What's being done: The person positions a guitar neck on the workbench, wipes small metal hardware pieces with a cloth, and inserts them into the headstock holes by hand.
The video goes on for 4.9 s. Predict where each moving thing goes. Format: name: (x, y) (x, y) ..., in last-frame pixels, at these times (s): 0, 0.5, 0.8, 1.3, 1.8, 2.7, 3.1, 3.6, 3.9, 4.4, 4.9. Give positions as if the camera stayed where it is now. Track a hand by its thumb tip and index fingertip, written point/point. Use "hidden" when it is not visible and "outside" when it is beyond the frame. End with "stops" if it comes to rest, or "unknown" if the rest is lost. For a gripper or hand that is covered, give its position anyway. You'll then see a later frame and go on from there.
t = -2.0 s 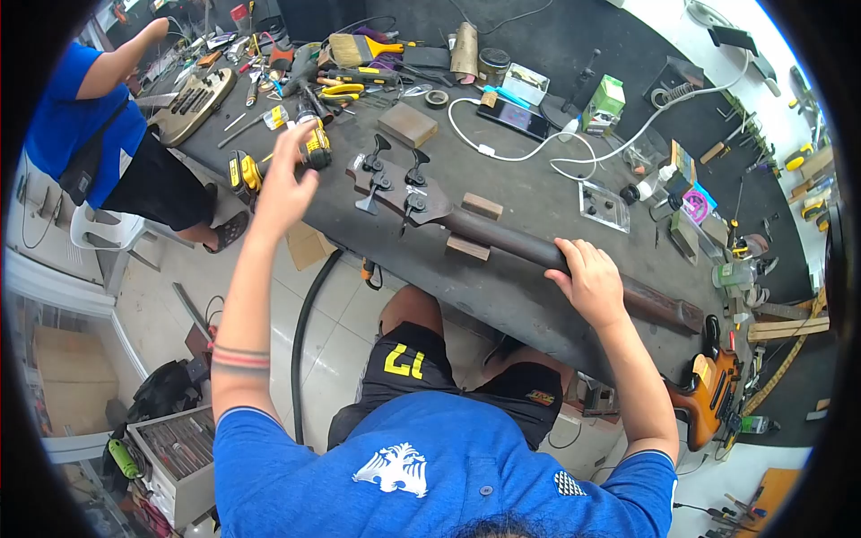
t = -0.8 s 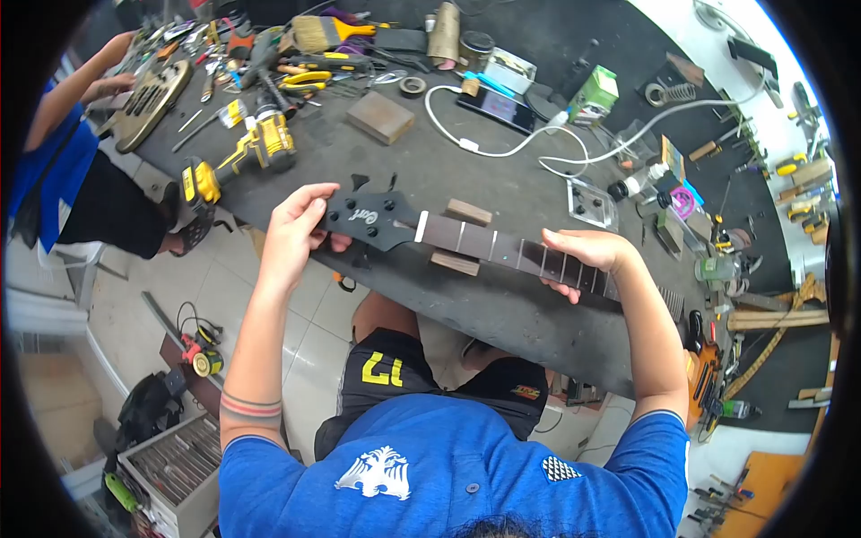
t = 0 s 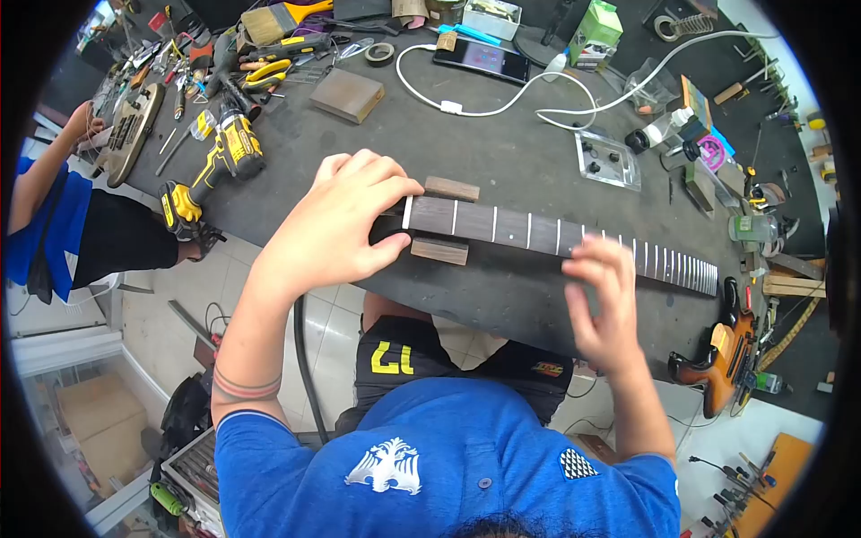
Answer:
bass guitar neck: (527, 231) (524, 247) (521, 258) (497, 273) (481, 277) (482, 274) (477, 282) (475, 282) (474, 278) (474, 285) (500, 294)
right hand: (572, 289)/(571, 269) (571, 323)/(575, 307) (569, 320)/(572, 304) (573, 317)/(575, 303) (573, 319)/(573, 305) (574, 321)/(572, 309) (574, 326)/(571, 312) (574, 330)/(572, 316) stops

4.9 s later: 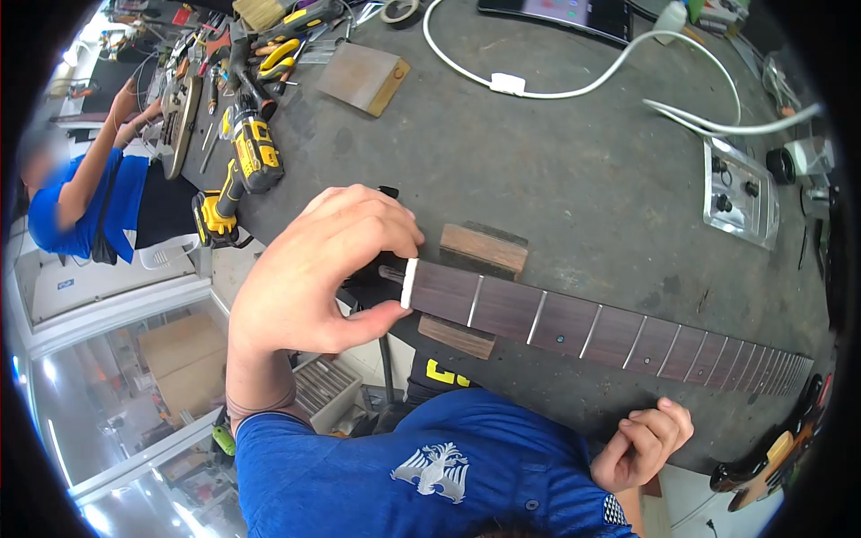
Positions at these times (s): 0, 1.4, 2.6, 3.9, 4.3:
bass guitar neck: (572, 325) (626, 265) stops
left hand: (393, 311)/(409, 259) (422, 330)/(466, 296) (591, 353)/(658, 315) (588, 373)/(657, 360) (445, 361)/(487, 324)
right hand: (626, 429)/(624, 426) (625, 414)/(621, 410) (621, 427)/(626, 424) (599, 461)/(603, 464) (691, 445)/(701, 450)

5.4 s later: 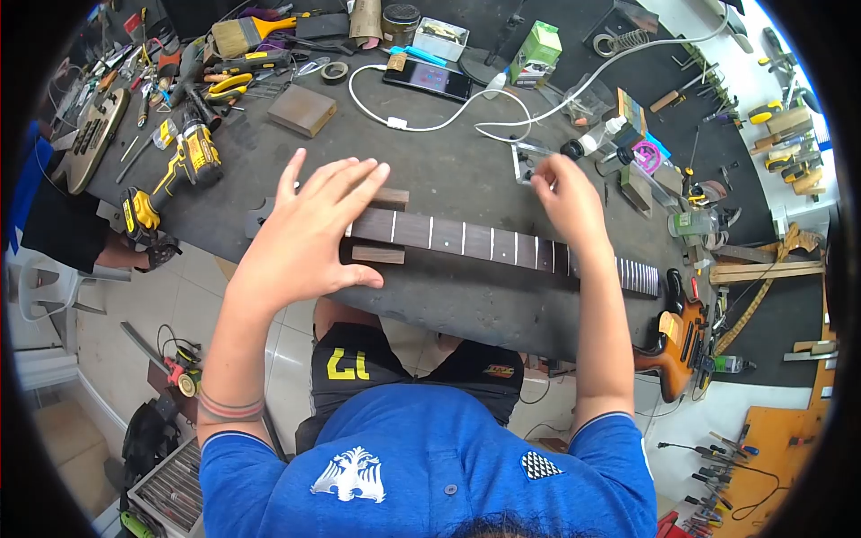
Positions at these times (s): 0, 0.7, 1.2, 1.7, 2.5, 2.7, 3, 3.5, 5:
purple cloth: (278, 40) (278, 40) (278, 40) (278, 40) (278, 40) (278, 40) (278, 40) (278, 40) (314, 378)
small black metal bushing: hidden (479, 278) (503, 365) (512, 391) (483, 375) (474, 370) (503, 322) (493, 317) (434, 403)
yellow-handled paintbrush: (249, 32) (249, 32) (249, 32) (249, 32) (249, 32) (249, 32) (249, 32) (258, 32) (259, 93)
left hand: (377, 257)/(380, 178) (442, 307)/(452, 298) (502, 367)/(500, 369) (517, 403)/(512, 400) (467, 400)/(461, 397) (461, 392)/(457, 391) (326, 168)/(321, 165) (260, 11)/outside (211, 441)/(220, 438)
right hand: (537, 180)/(543, 177) (483, 288)/(493, 280) (512, 382)/(524, 370) (547, 377)/(541, 362) (494, 390)/(482, 384) (472, 398)/(471, 388) (501, 342)/(507, 336) (489, 322)/(500, 314) (444, 431)/(418, 438)

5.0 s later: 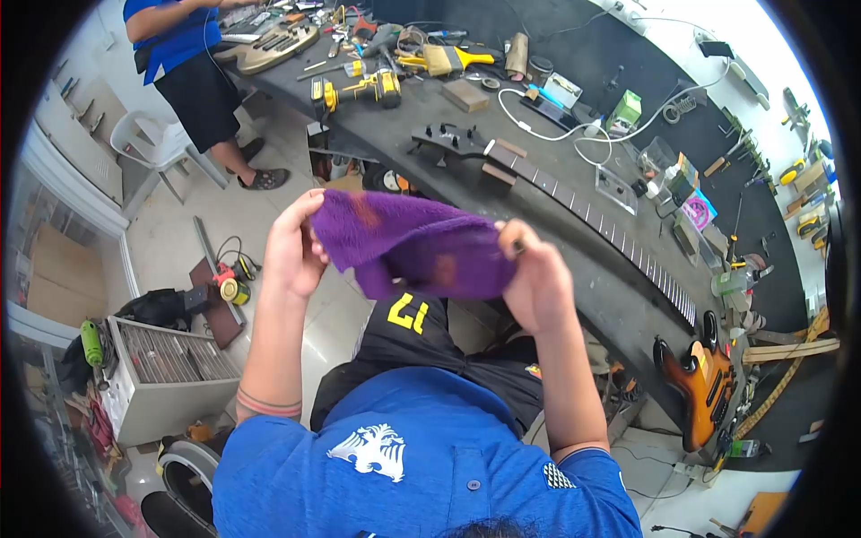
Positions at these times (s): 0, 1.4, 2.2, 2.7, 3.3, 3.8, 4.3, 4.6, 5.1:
purple cloth: (410, 245) (451, 318) (448, 309) (446, 324) (451, 323) (452, 316) (468, 314) stops
small black metal bushing: (518, 247) (512, 318) (519, 318) (507, 325) hidden hidden hidden hidden hidden
left hand: (319, 204)/(331, 205) (507, 338)/(532, 283) (491, 324)/(502, 286) (485, 361)/(507, 305) (485, 344)/(499, 306) (497, 326)/(501, 309) (502, 330)/(509, 309) (495, 330)/(506, 313) (504, 336)/(518, 315)
right hand: (531, 236)/(507, 243) (505, 326)/(520, 322) (519, 322)/(518, 313) (500, 333)/(514, 321) (496, 334)/(506, 327) (507, 324)/(518, 323) (500, 324)/(510, 324) (509, 321)/(514, 330) (506, 321)/(512, 326)

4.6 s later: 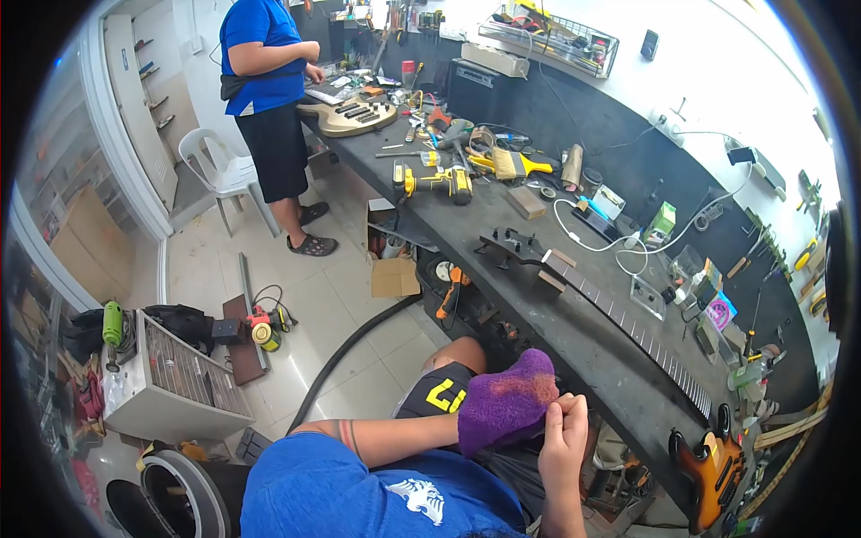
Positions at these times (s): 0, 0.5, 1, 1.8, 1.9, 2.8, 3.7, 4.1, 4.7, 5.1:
purple cloth: (507, 401) (511, 401) (515, 402) (508, 401) (509, 400) (542, 380) (547, 367) (570, 330) stops
small black metal bushing: hidden hidden hidden hidden hidden (581, 378) (585, 369) (617, 348) (646, 325) (646, 325)
left hand: (534, 415)/(545, 402) (543, 420)/(556, 403) (540, 425)/(549, 410) (541, 414)/(548, 402) (545, 414)/(553, 397) (564, 395)/(576, 376) (577, 388)/(579, 370) (586, 364)/(591, 354) (588, 360)/(595, 355) (594, 348)/(599, 343)
right hand: (551, 406)/(553, 415) (549, 406)/(553, 411) (563, 405)/(559, 418) (551, 412)/(559, 410) (553, 406)/(561, 402) (581, 382)/(590, 379) (588, 372)/(595, 365) (653, 320)/(659, 326) (652, 298)/(655, 295) (657, 306)/(655, 302)

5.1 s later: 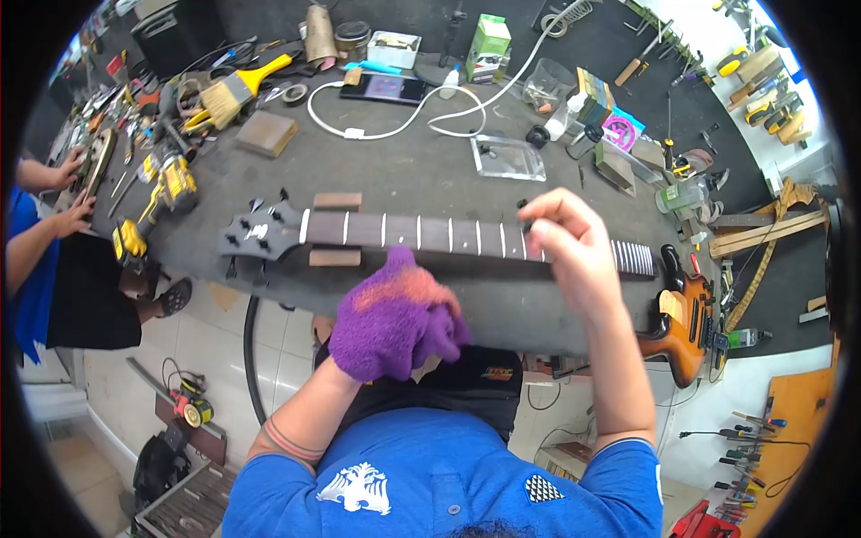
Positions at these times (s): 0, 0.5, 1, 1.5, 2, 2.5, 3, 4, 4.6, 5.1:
purple cloth: (394, 319) (389, 391) (405, 413) (391, 404) (403, 416) (420, 416) (410, 425) (391, 429) (407, 419) (400, 411)
small black metal bushing: (526, 226) (447, 394) (463, 410) hidden hidden hidden hidden hidden hidden hidden
left hand: (449, 332)/(454, 316) (447, 398)/(444, 356) (448, 405)/(451, 368) (437, 408)/(443, 371) (433, 413)/(444, 381) (446, 414)/(454, 380) (443, 427)/(446, 394) (431, 443)/(436, 402) (437, 424)/(441, 385) (438, 423)/(448, 390)
right hand: (532, 229)/(525, 218) (444, 395)/(453, 393) (464, 417)/(467, 406) (445, 416)/(456, 420) (455, 418)/(463, 423) (465, 420)/(473, 423) (460, 426)/(465, 428) (442, 445)/(440, 441) (446, 431)/(451, 423) (452, 423)/(449, 413)

